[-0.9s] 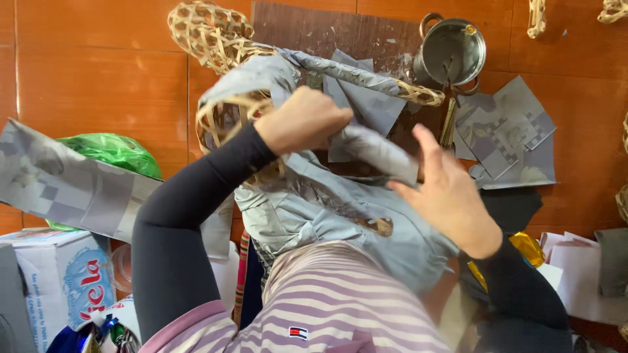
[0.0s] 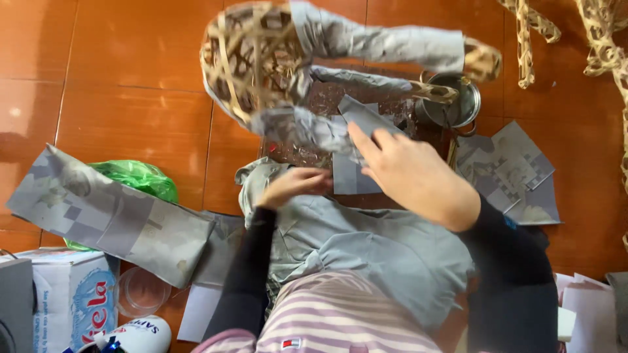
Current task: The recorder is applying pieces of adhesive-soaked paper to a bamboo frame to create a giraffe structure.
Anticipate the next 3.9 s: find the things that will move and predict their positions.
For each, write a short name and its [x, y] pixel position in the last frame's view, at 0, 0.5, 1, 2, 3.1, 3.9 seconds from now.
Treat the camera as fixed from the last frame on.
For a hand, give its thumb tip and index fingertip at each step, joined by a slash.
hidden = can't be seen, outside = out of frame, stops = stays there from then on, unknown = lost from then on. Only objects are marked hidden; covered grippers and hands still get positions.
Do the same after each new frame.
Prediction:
bamboo giraffe partly covered in grey paper: [270, 69] [279, 20] [370, 68] [368, 57] stops
left hand: [319, 176]/[329, 176] [295, 107]/[269, 92] [304, 121]/[293, 110] [289, 137]/[269, 113] [288, 133]/[274, 116] [290, 135]/[276, 113]
right hand: [365, 174]/[353, 125] [420, 133]/[434, 89] [384, 134]/[385, 136] [379, 173]/[389, 163] [376, 187]/[380, 180] [386, 157]/[400, 144]

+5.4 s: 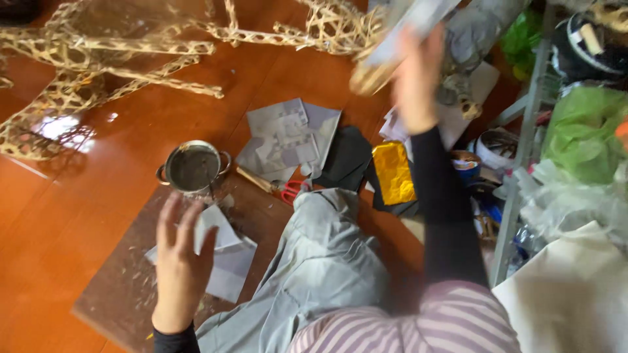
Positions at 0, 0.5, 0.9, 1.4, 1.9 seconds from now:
bare woven bamboo giraffe frame: [336, 26] [336, 26] [336, 26] [351, 17] [342, 6]
left hand: [211, 226]/[193, 201] [222, 276]/[212, 259] [229, 274]/[221, 259] [229, 274]/[220, 261] [233, 275]/[224, 263]

